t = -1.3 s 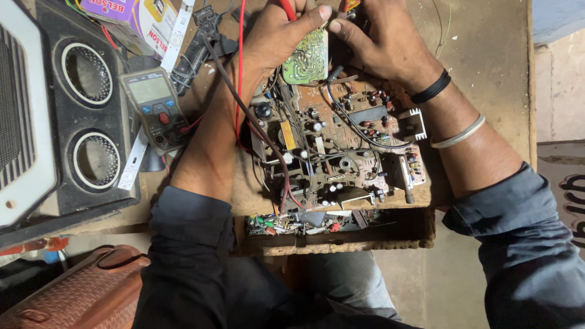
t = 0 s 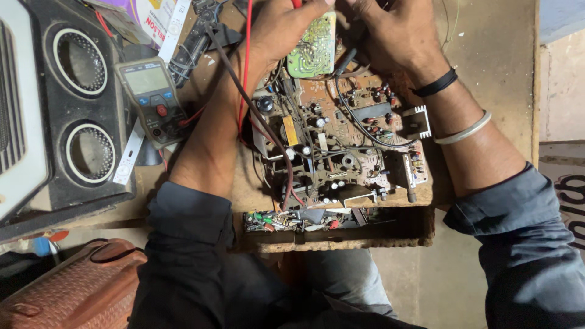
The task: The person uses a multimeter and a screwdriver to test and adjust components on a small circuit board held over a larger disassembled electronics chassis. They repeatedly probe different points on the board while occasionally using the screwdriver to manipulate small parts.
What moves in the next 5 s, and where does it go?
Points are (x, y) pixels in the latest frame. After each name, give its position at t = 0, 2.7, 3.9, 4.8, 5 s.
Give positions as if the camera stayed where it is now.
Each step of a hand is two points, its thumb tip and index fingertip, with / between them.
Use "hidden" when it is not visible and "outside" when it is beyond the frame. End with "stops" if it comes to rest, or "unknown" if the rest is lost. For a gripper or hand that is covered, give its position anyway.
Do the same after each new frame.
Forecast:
red multimeter probe: (297, 4) (296, 2) outside outside (290, 2)
red and yellow handled cutters: hidden hidden (420, 16) (377, 36) (378, 44)
left hand: (328, 3)/(323, 8) outside outside/(299, 14) (336, 5)/(309, 22) (337, 10)/(317, 25)
right hand: outside/(354, 1) (332, 52)/outside outside/(408, 2) (345, 31)/(353, 28) (338, 45)/(344, 39)

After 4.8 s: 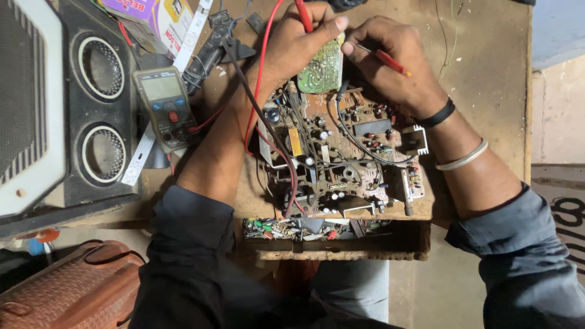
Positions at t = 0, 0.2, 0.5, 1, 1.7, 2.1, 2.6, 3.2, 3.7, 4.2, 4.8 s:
small green circuit board: (322, 67) (321, 68) (323, 61) (320, 45) (320, 44) (323, 53) (316, 56) stops
red multimeter probe: (304, 16) (302, 20) (300, 12) (283, 11) (283, 7) (293, 11) (288, 14) (287, 13) (288, 15) (288, 13) (290, 9)
red and yellow handled cutters: (382, 57) (383, 65) (372, 78) (377, 83) (384, 78) (408, 46) (375, 49) (370, 37) (376, 48) (383, 80) (385, 73)
left hand: (345, 26)/(318, 40) (346, 31)/(326, 43) (343, 18)/(325, 33) (313, 5)/(312, 11) outside/(332, 3) outside/(342, 20) outside/(333, 23) outside/(332, 25) outside/(335, 28) outside/(333, 22) outside/(333, 27)
right hand: (352, 51)/(360, 48) (345, 63)/(350, 58) (343, 77)/(346, 57) (346, 64)/(352, 42) (356, 60)/(368, 33) (389, 20)/(401, 4) (360, 30)/(370, 17) (351, 38)/(358, 23) (359, 39)/(363, 28) (352, 69)/(355, 60) (368, 66)/(372, 47)

